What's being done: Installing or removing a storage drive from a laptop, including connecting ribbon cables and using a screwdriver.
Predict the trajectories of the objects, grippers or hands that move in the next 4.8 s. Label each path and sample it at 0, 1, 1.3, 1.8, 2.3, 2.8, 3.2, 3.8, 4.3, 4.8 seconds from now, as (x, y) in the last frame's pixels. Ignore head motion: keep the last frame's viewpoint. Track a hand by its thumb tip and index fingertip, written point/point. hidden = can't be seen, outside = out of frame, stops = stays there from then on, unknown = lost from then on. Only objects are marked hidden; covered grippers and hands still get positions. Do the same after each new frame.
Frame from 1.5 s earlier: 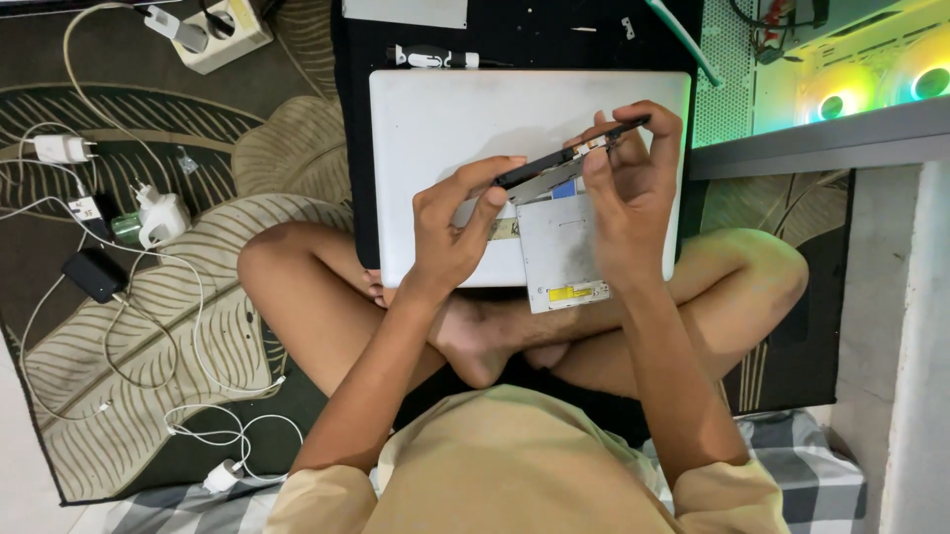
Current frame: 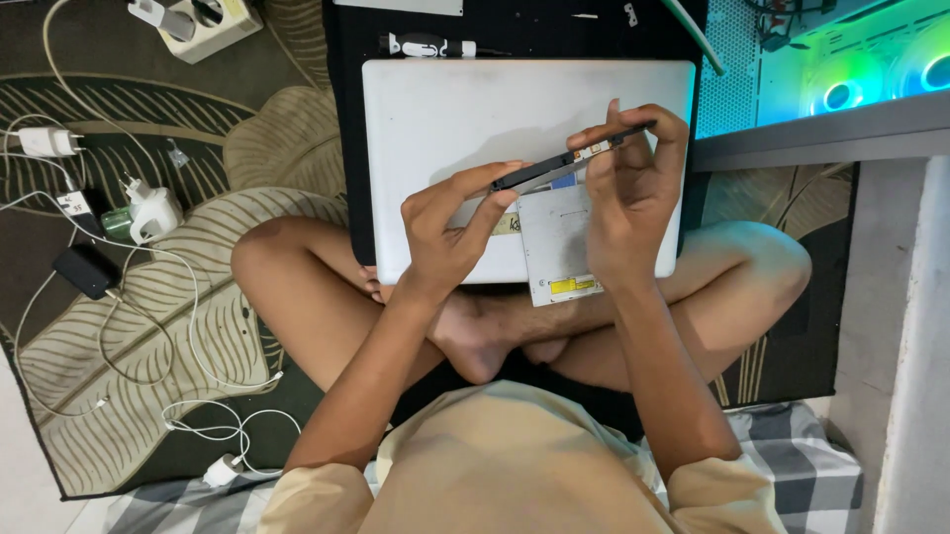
silver laptop optical drive with sliding tray: (564, 200) (553, 200) (556, 199) (552, 200) (548, 198) (544, 194) (525, 173) (525, 166) (524, 167) (529, 153)
left hand: (513, 190)/(515, 164) (514, 187)/(511, 143) (496, 172)/(509, 134) (493, 168)/(504, 135) (487, 169)/(498, 132) (479, 155)/(487, 120) (464, 138)/(469, 106) (458, 132)/(462, 104) (457, 132)/(467, 119) (450, 133)/(447, 104)
right hand: (599, 149)/(632, 114) (519, 167)/(518, 174) (541, 140)/(520, 145) (534, 143)/(516, 145) (524, 151)/(509, 148) (496, 168)/(490, 131) (491, 157)/(488, 114) (501, 149)/(471, 113) (495, 153)/(467, 113) (498, 169)/(481, 120)

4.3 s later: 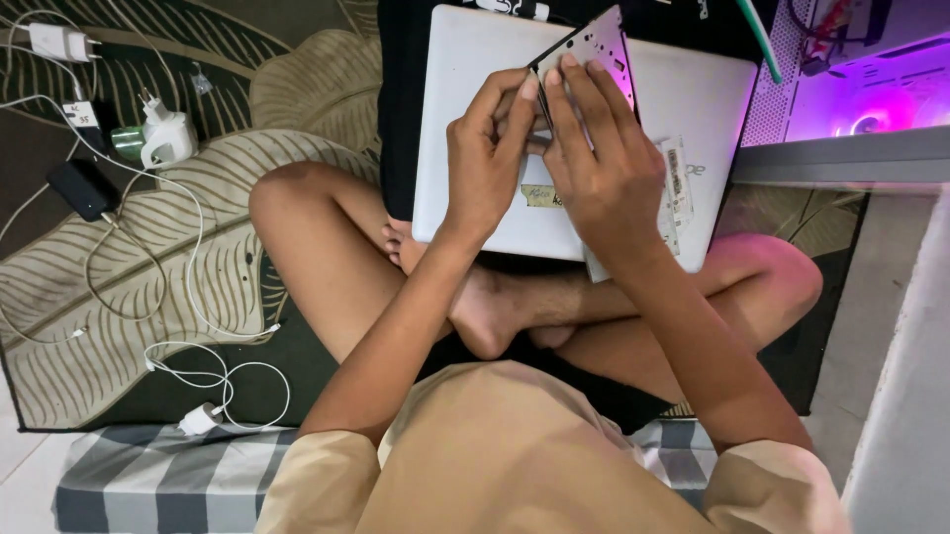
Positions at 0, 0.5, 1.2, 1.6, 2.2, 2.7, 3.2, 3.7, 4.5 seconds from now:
silver laptop optical drive with sliding tray: (597, 141) (608, 127) (600, 156) (586, 161) (589, 165) (595, 165) (602, 183) (609, 192) (624, 198)
left hand: (539, 93)/(547, 82) (529, 95)/(527, 65) (560, 122)/(527, 35) (550, 121)/(515, 38) (560, 128)/(543, 60) (570, 135)/(571, 97) (579, 149)/(588, 133) (624, 173)/(624, 126) (661, 174)/(676, 162)
right hand: (562, 125)/(552, 75) (573, 138)/(570, 83) (628, 127)/(632, 106) (640, 122)/(622, 108) (619, 140)/(636, 125) (632, 135)/(646, 136) (635, 149)/(647, 134) (635, 152)/(641, 147) (637, 145)/(643, 141)

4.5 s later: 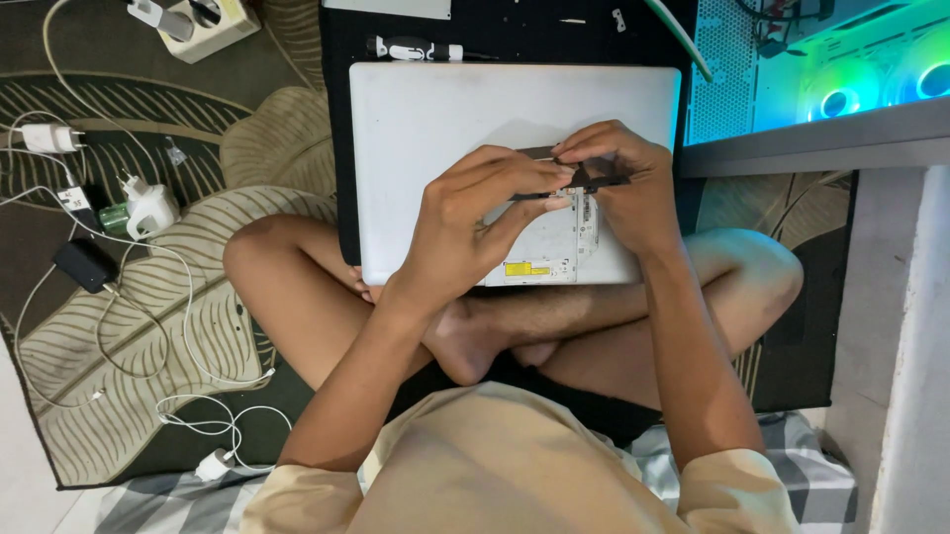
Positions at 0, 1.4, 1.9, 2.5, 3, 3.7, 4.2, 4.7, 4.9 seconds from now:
silver laptop optical drive with sliding tray: (546, 220) (533, 187) (530, 186) stops
black and white screwdriver: (420, 50) (420, 50) (420, 50) (420, 50) (420, 50) (420, 50) (420, 41) outside outside
left hand: (561, 197)/(570, 185) (494, 144)/(472, 82) (503, 159)/(475, 83) (499, 147)/(475, 83) (501, 133)/(468, 72) (458, 118)/(473, 109) (458, 133)/(470, 120) (458, 136)/(470, 126) (460, 137)/(473, 127)
right hand: (563, 163)/(568, 159) (572, 143)/(577, 108) (562, 148)/(578, 102) (547, 137)/(571, 96) (548, 130)/(570, 122) (567, 91)/(569, 83) (432, 44)/(428, 27) outside outside

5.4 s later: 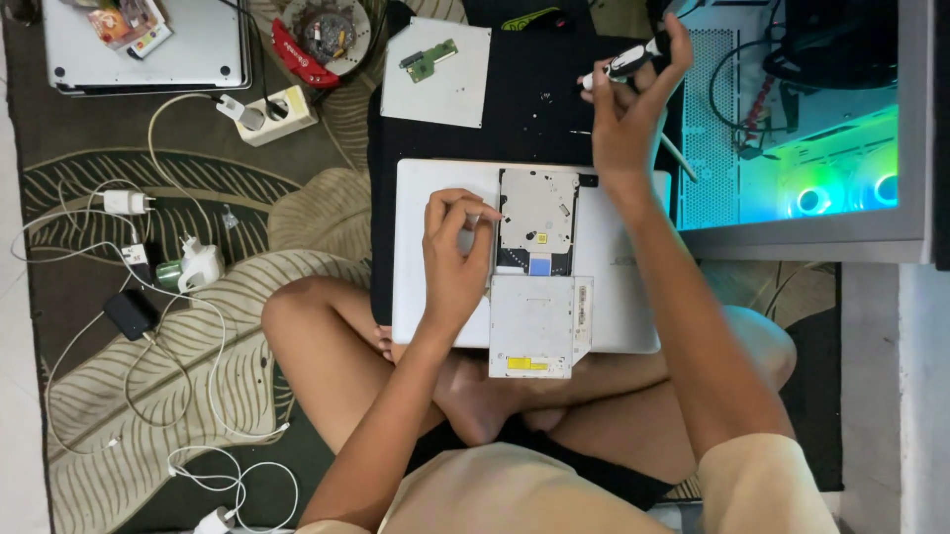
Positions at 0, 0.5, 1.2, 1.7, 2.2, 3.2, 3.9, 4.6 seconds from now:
black and white screwdriver: (623, 64) (610, 60) (603, 198) (601, 197) (594, 202) (601, 204) (601, 205) (616, 167)
left hand: (488, 225)/(500, 222) (490, 224)/(500, 217) (544, 246)/(545, 221) (539, 239)/(536, 233) (538, 239)/(534, 234) (533, 236)/(531, 228) (539, 241)/(530, 222) (547, 240)/(540, 195)
right hand: (600, 70)/(673, 26) (588, 75)/(653, 21) (599, 205)/(655, 156) (590, 207)/(653, 155) (571, 218)/(646, 161) (581, 215)/(648, 171) (579, 216)/(649, 169) (603, 179)/(672, 143)

